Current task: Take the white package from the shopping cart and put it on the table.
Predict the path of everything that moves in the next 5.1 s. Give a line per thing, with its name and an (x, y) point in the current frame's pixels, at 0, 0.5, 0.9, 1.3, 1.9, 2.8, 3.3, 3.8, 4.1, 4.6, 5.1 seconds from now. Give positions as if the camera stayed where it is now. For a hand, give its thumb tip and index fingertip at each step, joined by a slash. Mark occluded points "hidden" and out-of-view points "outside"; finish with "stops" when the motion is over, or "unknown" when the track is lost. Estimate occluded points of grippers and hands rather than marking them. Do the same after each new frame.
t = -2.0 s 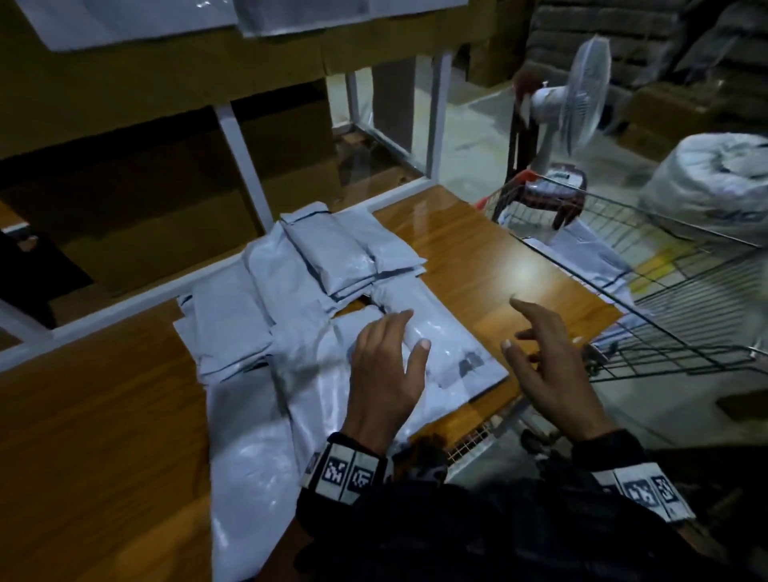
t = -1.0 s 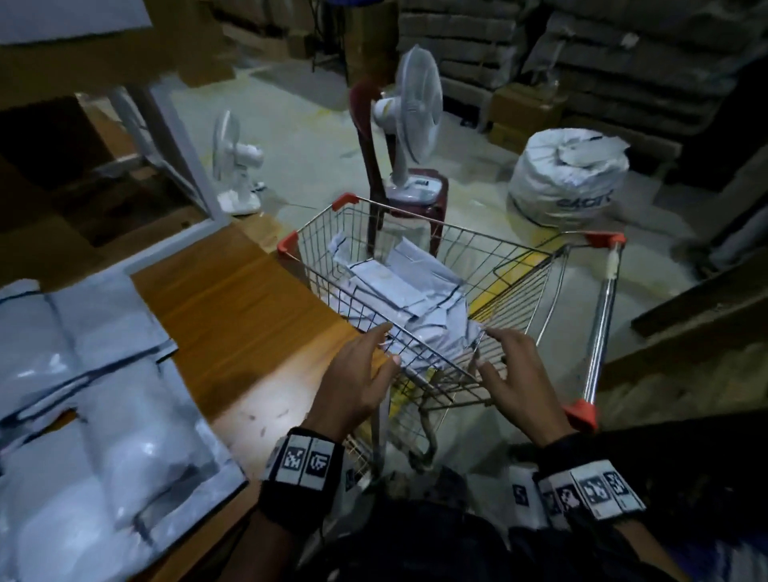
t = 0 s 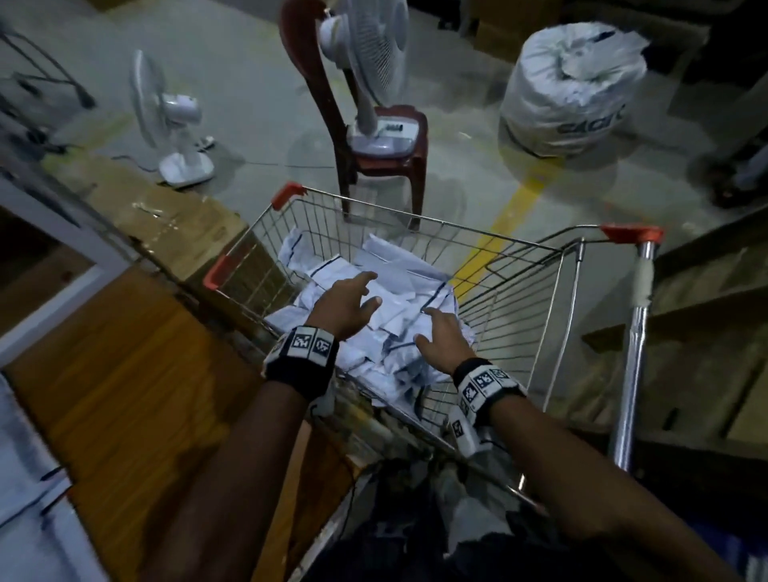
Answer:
white package with black stripe: (340, 275) (340, 275) (354, 284) (360, 287) (337, 269) (327, 322) (352, 295) (363, 299) (365, 302) (369, 299) (368, 255)
white package with small sticker: hidden hidden (402, 310) (402, 310) (394, 307) (365, 295) (409, 322) (412, 322) (412, 319) (413, 306) (426, 293)
left hand: (378, 299)/(375, 274) (383, 285)/(374, 269) (368, 296)/(338, 283) (368, 308)/(360, 313) (328, 281)/(328, 286) (309, 321)/(306, 322) (329, 297)/(327, 292) (336, 302)/(319, 291) (382, 337)/(337, 302) (377, 323)/(339, 287) (377, 267)/(332, 236)
right hand: (417, 336)/(427, 310) (406, 354)/(400, 345) (413, 356)/(411, 347) (413, 357)/(414, 347) (415, 346)/(416, 336) (396, 312)/(406, 305) (439, 364)/(446, 361) (441, 346)/(451, 345) (425, 339)/(441, 313) (390, 356)/(417, 317) (412, 330)/(427, 300)

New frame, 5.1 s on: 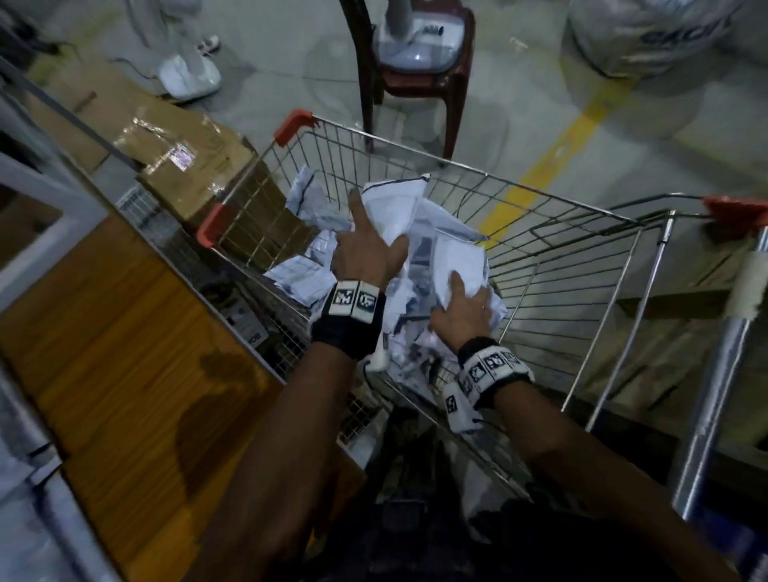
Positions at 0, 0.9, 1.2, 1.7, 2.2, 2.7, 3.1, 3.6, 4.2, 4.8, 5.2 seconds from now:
white package with black stripe: (390, 216) (108, 313) outside outside outside outside outside outside outside outside outside
white package with small sticker: (458, 271) (302, 407) outside outside outside outside outside outside outside outside outside
left hand: (401, 234)/(348, 190) outside outside outside outside outside outside outside outside outside outside
right hand: (436, 307)/(456, 271) outside/(293, 483) outside outside outside outside outside outside outside outside outside

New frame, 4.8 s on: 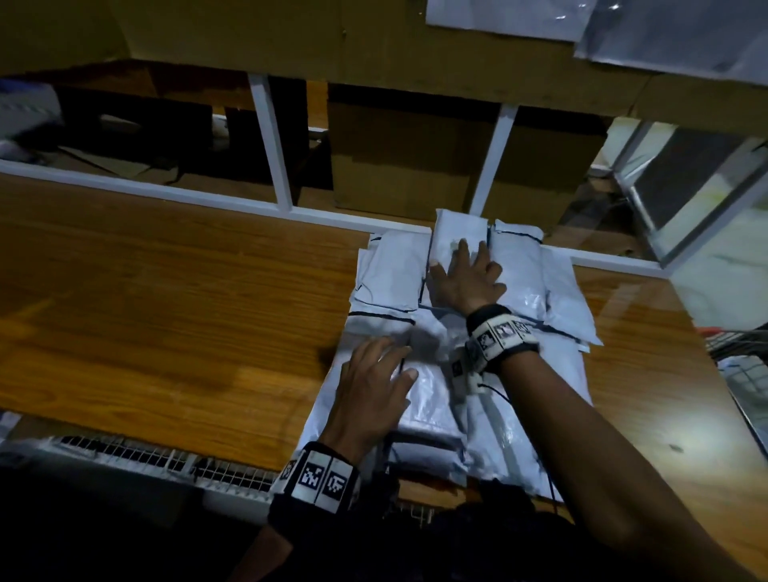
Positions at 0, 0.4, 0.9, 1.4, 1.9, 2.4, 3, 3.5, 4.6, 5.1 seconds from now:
white package with black stripe: (358, 350) (368, 370) (368, 370) (368, 370) hidden hidden hidden hidden hidden hidden
white package with small sticker: (457, 246) (460, 265) (460, 265) hidden hidden hidden hidden hidden hidden hidden
glossy white package: hidden hidden hidden hidden hidden hidden outside (761, 489) outside outside
left hand: (412, 370)/(410, 353) (448, 411)/(453, 389) (654, 526)/(666, 491) outside outside outside outside (764, 484)/(761, 484) outside outside/(764, 442)
right hand: (431, 261)/(463, 243) (516, 373)/(561, 341) outside outside outside outside outside outside outside outside

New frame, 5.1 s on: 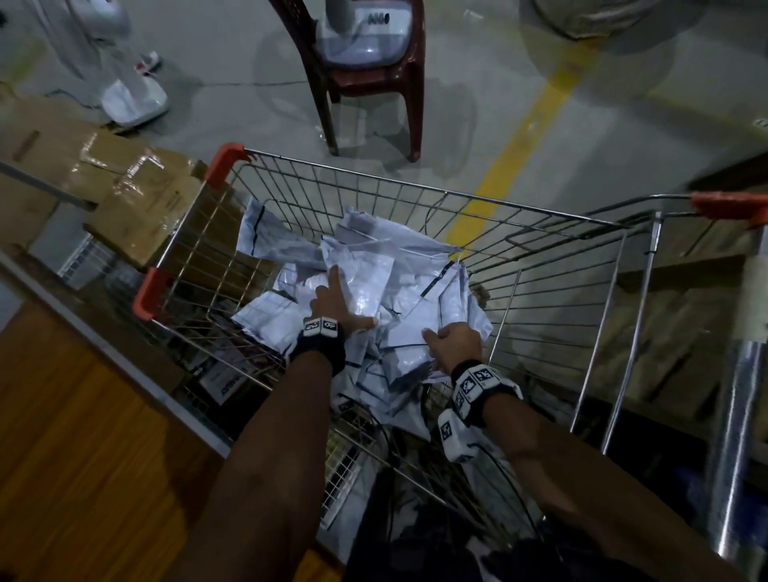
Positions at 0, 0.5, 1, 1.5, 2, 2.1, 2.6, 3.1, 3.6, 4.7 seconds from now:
glossy white package: (360, 282) (355, 284) (356, 285) (354, 286) (354, 280) (352, 279) (345, 290) (346, 289) (340, 228) outside
flat white package: (416, 322) (425, 321) (455, 314) (427, 334) (423, 308) (425, 310) (439, 313) (443, 310) (482, 279) outside
left hand: (380, 322)/(332, 266) (373, 319)/(326, 282) (376, 317)/(330, 285) (374, 315)/(329, 285) (364, 302)/(332, 277) (364, 300)/(330, 273) (386, 336)/(344, 282) (376, 318)/(341, 280) (376, 262)/(344, 214) outside
right hand: (423, 331)/(432, 355) (445, 319)/(456, 326) (505, 330)/(522, 347) (455, 366)/(458, 373) (399, 353)/(430, 316) (391, 359)/(433, 319) (412, 358)/(433, 315) (420, 343)/(440, 308) (450, 324)/(478, 278) outside/(308, 578)

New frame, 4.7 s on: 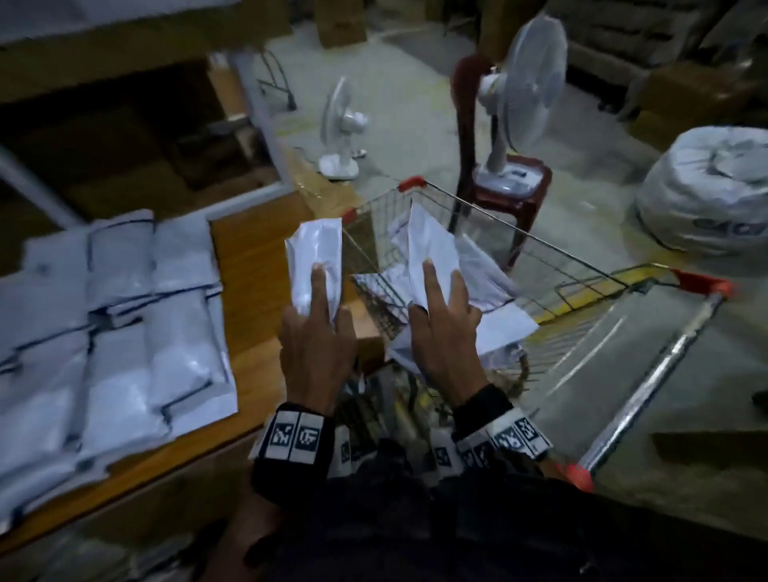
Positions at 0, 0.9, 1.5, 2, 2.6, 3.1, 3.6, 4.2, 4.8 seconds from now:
glossy white package: (316, 270) (86, 355) (138, 341) (141, 352) (152, 353) (154, 363) (152, 361) (131, 362) (131, 362)
flat white package: (432, 254) (166, 301) (160, 276) (167, 261) (155, 236) (160, 241) (158, 256) stops
left hand: (346, 305)/(320, 265) (88, 400)/(38, 370) (141, 348)/(128, 346) (148, 344)/(126, 345) (115, 343)/(118, 316) (118, 341)/(129, 323) (100, 335)/(122, 322) (202, 370)/(229, 353) (383, 413)/(394, 393)
right hand: (413, 304)/(419, 275) (140, 376)/(172, 353) (139, 333)/(167, 284) (157, 308)/(176, 268) (145, 272)/(166, 242) (122, 261)/(167, 240) (120, 253)/(168, 234) (260, 356)/(294, 327) (463, 422)/(487, 393)

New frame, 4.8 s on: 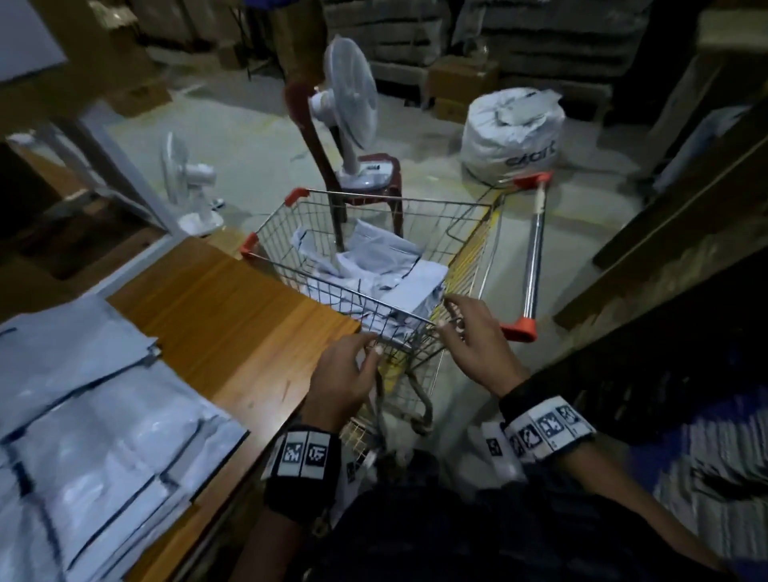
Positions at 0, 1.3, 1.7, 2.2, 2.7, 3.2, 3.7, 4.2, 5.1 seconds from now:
large greyish-white package: (382, 252) (382, 252) (382, 252) (387, 255) (382, 244) (379, 242) (377, 236) (374, 212) (375, 258)
left hand: (380, 349)/(378, 336) (366, 243)/(362, 245) (369, 246)/(366, 247) (378, 251)/(371, 234) (360, 234)/(363, 235) (354, 221)/(357, 222) (354, 211)/(357, 213) (357, 194)/(363, 194) (391, 260)/(375, 264)
right hand: (440, 321)/(444, 297) (411, 287)/(419, 296) (415, 297)/(425, 298) (425, 297)/(427, 298) (423, 300)/(430, 297) (418, 299)/(424, 306) stops

